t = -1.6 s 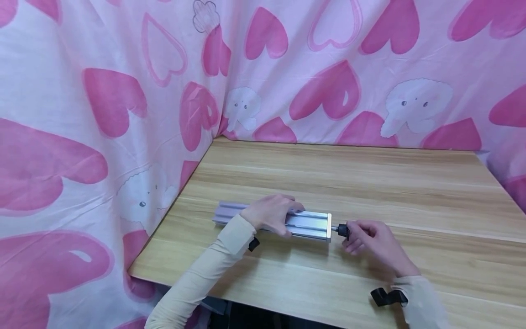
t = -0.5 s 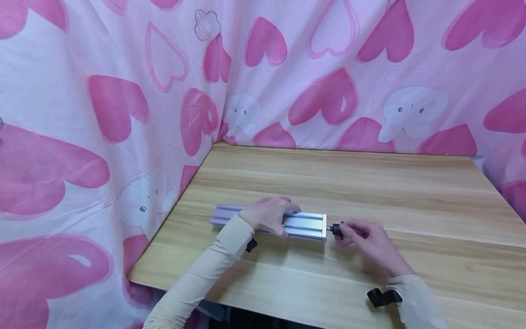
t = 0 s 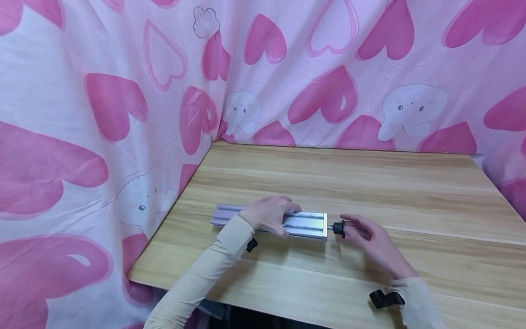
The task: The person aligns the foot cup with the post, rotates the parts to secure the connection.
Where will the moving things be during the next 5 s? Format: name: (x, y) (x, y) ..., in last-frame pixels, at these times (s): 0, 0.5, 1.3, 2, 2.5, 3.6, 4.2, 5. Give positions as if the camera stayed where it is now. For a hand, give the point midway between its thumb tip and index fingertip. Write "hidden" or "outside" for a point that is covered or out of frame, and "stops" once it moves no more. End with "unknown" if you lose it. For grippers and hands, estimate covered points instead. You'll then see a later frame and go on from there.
right hand: (345, 224) (343, 230) (342, 231) (346, 228) (342, 232) stops

